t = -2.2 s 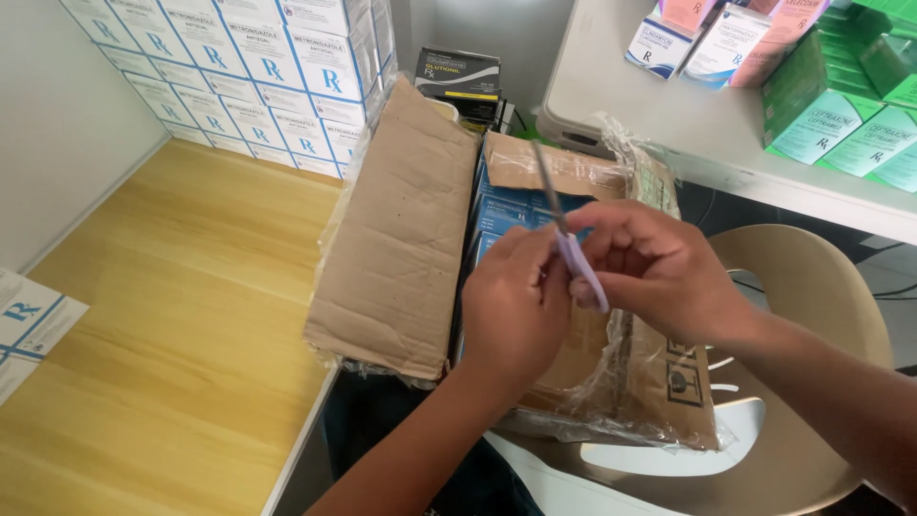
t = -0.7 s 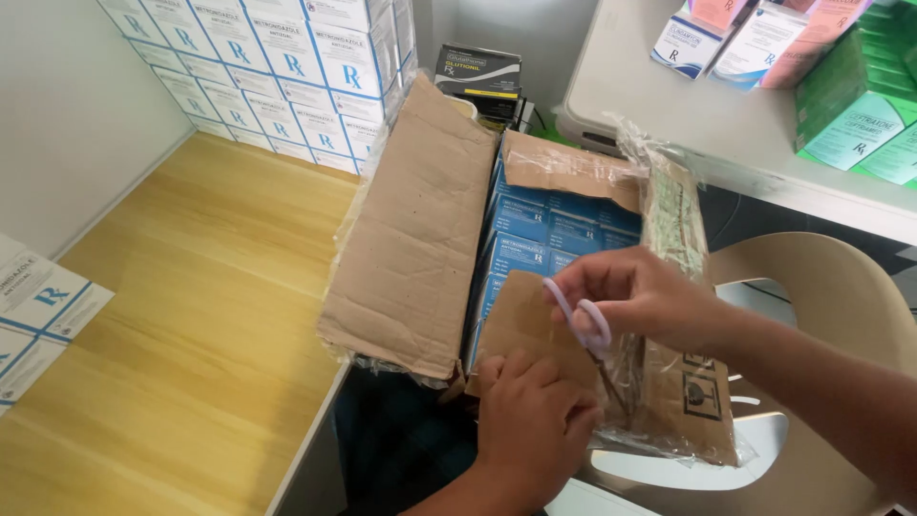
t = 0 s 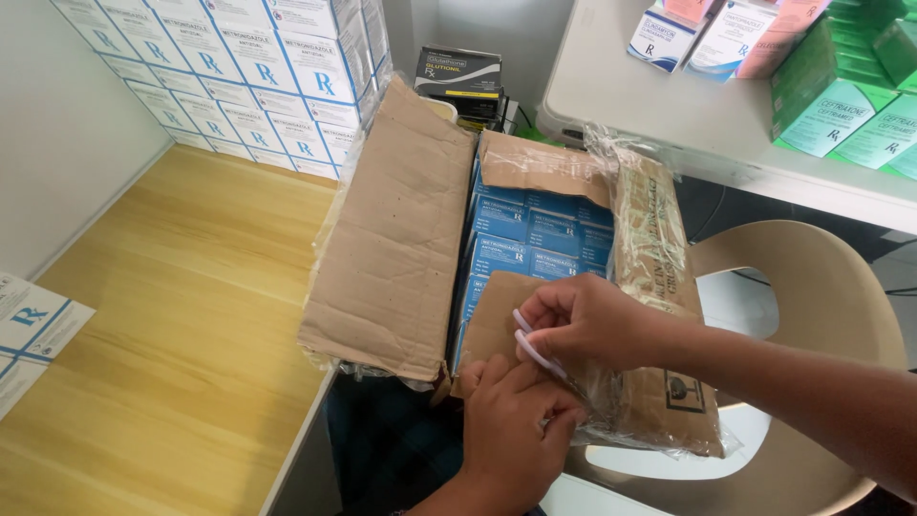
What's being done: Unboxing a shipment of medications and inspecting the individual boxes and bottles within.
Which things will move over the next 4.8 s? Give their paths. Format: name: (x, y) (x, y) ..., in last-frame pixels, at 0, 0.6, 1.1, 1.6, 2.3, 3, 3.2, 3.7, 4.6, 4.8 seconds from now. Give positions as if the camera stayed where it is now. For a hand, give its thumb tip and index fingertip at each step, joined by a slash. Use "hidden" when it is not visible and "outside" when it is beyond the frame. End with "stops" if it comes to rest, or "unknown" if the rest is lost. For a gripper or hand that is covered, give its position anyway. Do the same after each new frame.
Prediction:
lilac-handled scissors: (545, 358) (578, 345) (651, 283) (578, 345) (565, 369) (611, 322) (581, 272) (562, 267) (603, 274) (624, 459)
brown cardboard shipping carton: (523, 272) (530, 273) (533, 272) (524, 269) (537, 276) (525, 266) (525, 266) (529, 274) (564, 291) (572, 296)
left hand: (578, 416)/(569, 416) (587, 441)/(579, 414) (627, 422)/(614, 421) (598, 441)/(593, 423) (602, 454)/(599, 450) (633, 417)/(572, 298) (578, 312)/(566, 291) (546, 309)/(541, 319) (565, 290)/(556, 290) (555, 470)/(538, 463)
right hand: (528, 344)/(525, 335) (561, 330)/(563, 327) (682, 246)/(634, 221) (570, 341)/(547, 298) (558, 366)/(568, 362) (643, 314)/(615, 283) (607, 288)/(581, 275) (687, 251)/(691, 274) (780, 380)/(756, 311) (724, 335)/(732, 304)

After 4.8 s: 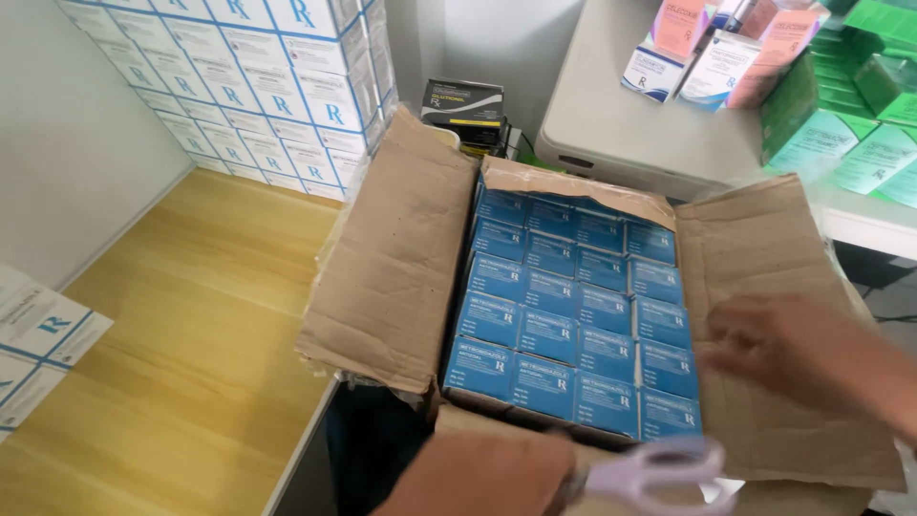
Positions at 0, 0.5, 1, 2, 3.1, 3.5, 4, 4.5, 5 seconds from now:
lilac-handled scissors: (623, 476) (522, 465) (514, 325) hidden hidden hidden hidden hidden hidden
blue and white Metronidazole box: (494, 277) (494, 277) (494, 277) (494, 277) (494, 277) (494, 277) (504, 277) (512, 280) (476, 269)
left hand: (556, 486)/(539, 479) (492, 481)/(483, 484) (481, 331)/(488, 322) (316, 264)/(313, 257) (485, 287)/(495, 243) (493, 296)/(495, 274) (505, 311)/(493, 257) (511, 300)/(507, 266) (477, 264)/(466, 218)
right hand: (724, 356)/(731, 325) outside/(553, 485) (562, 208)/(564, 137) (550, 187)/(573, 174) (517, 370)/(490, 280) (522, 334)/(504, 290) (520, 328)/(504, 273) (526, 333)/(506, 265) (501, 299)/(494, 205)

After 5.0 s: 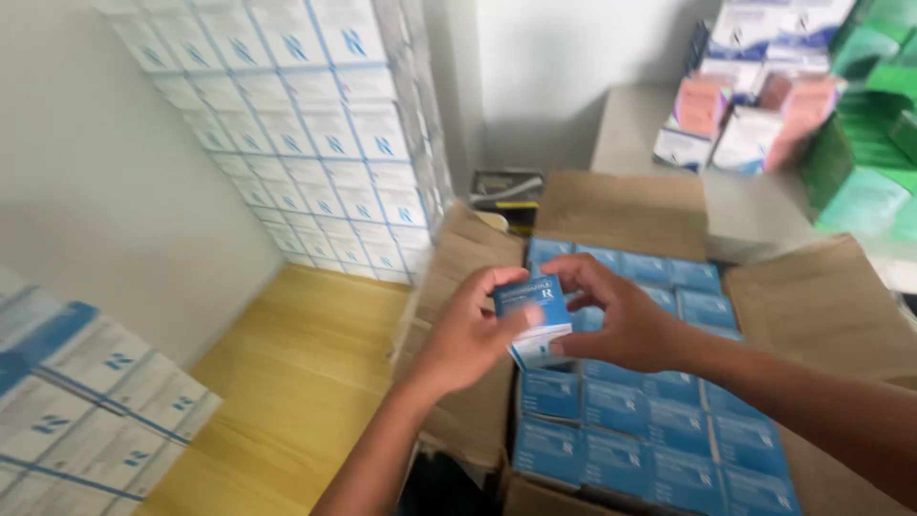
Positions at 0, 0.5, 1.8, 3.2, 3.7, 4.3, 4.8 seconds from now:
blue and white Metronidazole box: (534, 320) (166, 437) outside outside outside outside outside
folded white paper leaflet: hidden hidden hidden hidden hidden outside (171, 391)
left hand: (533, 317)/(520, 278) (146, 477)/(96, 393) outside outside/(130, 507) outside outside outside
right hand: (554, 347)/(543, 266) (222, 470)/(176, 367) outside/(135, 502) outside outside/(160, 506) outside/(163, 496) (187, 362)/(183, 350)

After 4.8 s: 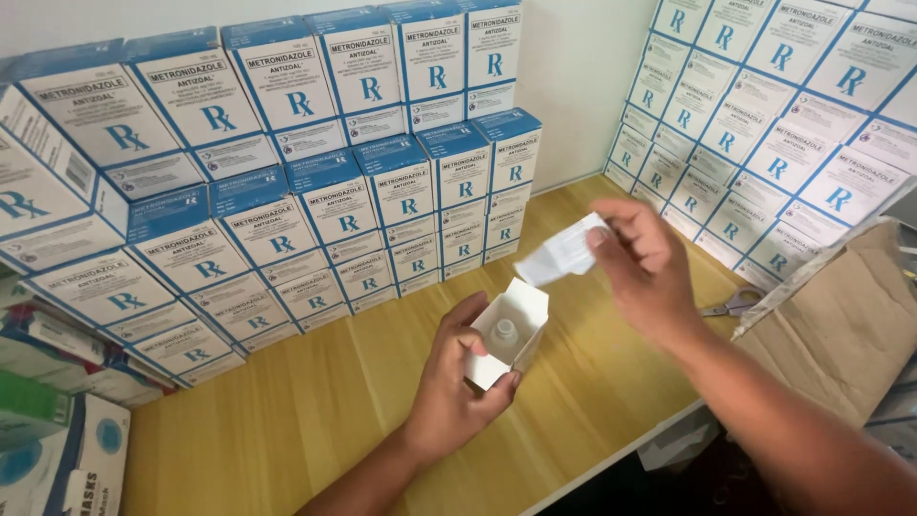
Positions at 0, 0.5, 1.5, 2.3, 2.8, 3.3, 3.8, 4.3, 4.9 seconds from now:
blue and white Metronidazole box: (503, 344) (502, 348) (506, 343) (513, 369) (513, 369) (521, 356) (521, 352) (518, 336) (536, 343)
folded white paper leaflet: (562, 251) (555, 252) (539, 255) (539, 255) (539, 255) (539, 255) (539, 255) (546, 270) (602, 274)
clear plastic infusion bottle: (503, 334) (503, 334) (553, 265) (523, 312) (514, 318) (521, 304) (525, 324) (516, 326) hidden
left hand: (516, 375)/(480, 345) (518, 384)/(486, 344) (507, 378)/(467, 302) (521, 370)/(485, 298) (461, 327)/(479, 321) (513, 373)/(467, 288) (511, 379)/(469, 288) (504, 367)/(460, 277) (534, 325)/(618, 321)
right hand: (592, 237)/(585, 224) (518, 342)/(512, 319) (641, 218)/(624, 224) (606, 250)/(591, 262) (604, 264)/(577, 265) (559, 303)/(546, 272) (550, 310)/(535, 307) (567, 339)/(556, 321) (658, 247)/(631, 237)

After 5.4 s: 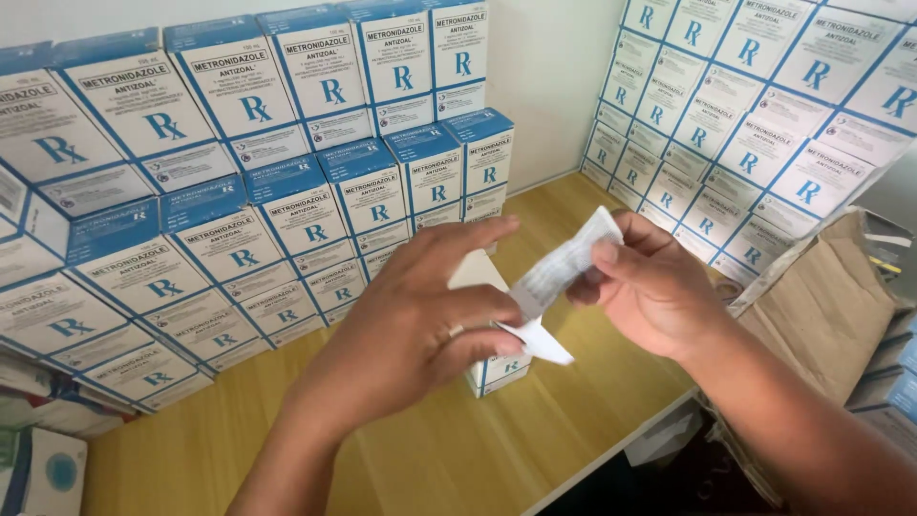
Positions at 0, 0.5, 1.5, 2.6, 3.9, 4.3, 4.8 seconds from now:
blue and white Metronidazole box: (497, 361) (497, 361) (489, 360) (499, 354) (498, 354) (498, 354) (526, 346)
folded white paper leaflet: (556, 280) (509, 308) (491, 327) hidden hidden hidden hidden
left hand: (510, 357)/(511, 321) (484, 316)/(485, 301) (469, 340)/(477, 333) (486, 338)/(446, 239) (483, 338)/(485, 323) (484, 341)/(483, 328) (500, 349)/(496, 309)
right hand: (612, 248)/(600, 246) (570, 324)/(549, 313) (527, 332)/(524, 332) (520, 334)/(536, 227) (512, 336)/(507, 326) (513, 342)/(508, 331) (538, 359)/(525, 315)

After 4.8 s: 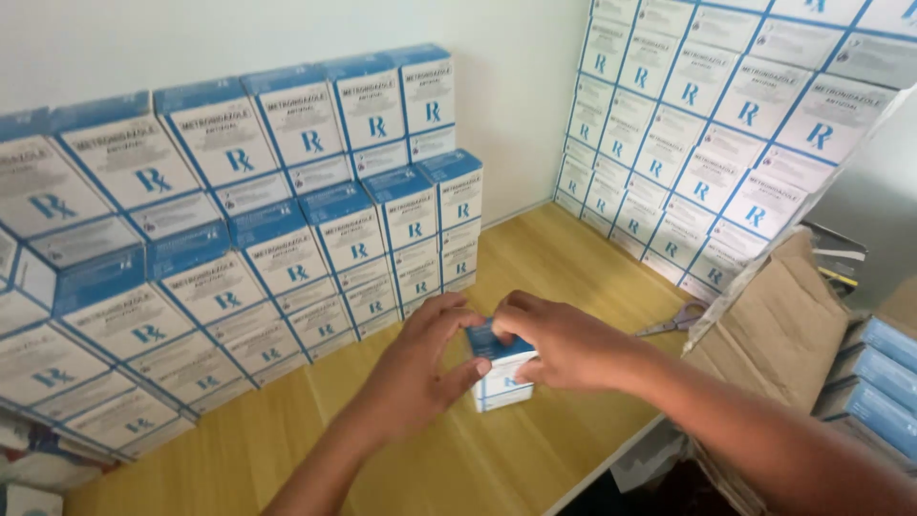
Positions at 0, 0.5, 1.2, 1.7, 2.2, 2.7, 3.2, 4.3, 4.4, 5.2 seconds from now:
blue and white Metronidazole box: (502, 368) (521, 240) (508, 62) outside outside (16, 215) (10, 217) (38, 227) (38, 227) hidden
left hand: (483, 373)/(478, 334) (563, 352)/(561, 314) (447, 238)/(407, 178) (156, 340)/(36, 312) (138, 336)/(46, 294) (147, 335)/(39, 296) (142, 339)/(32, 296) (321, 338)/(261, 282) (402, 332)/(358, 268) (885, 458)/(875, 427)
right hand: (521, 381)/(506, 339) (539, 246)/(534, 220) (538, 77)/(560, 26) (54, 260)/outside (51, 283)/outside (98, 299)/(26, 223) (88, 286)/(39, 212) (324, 350)/(253, 269) (417, 346)/(361, 262) outside

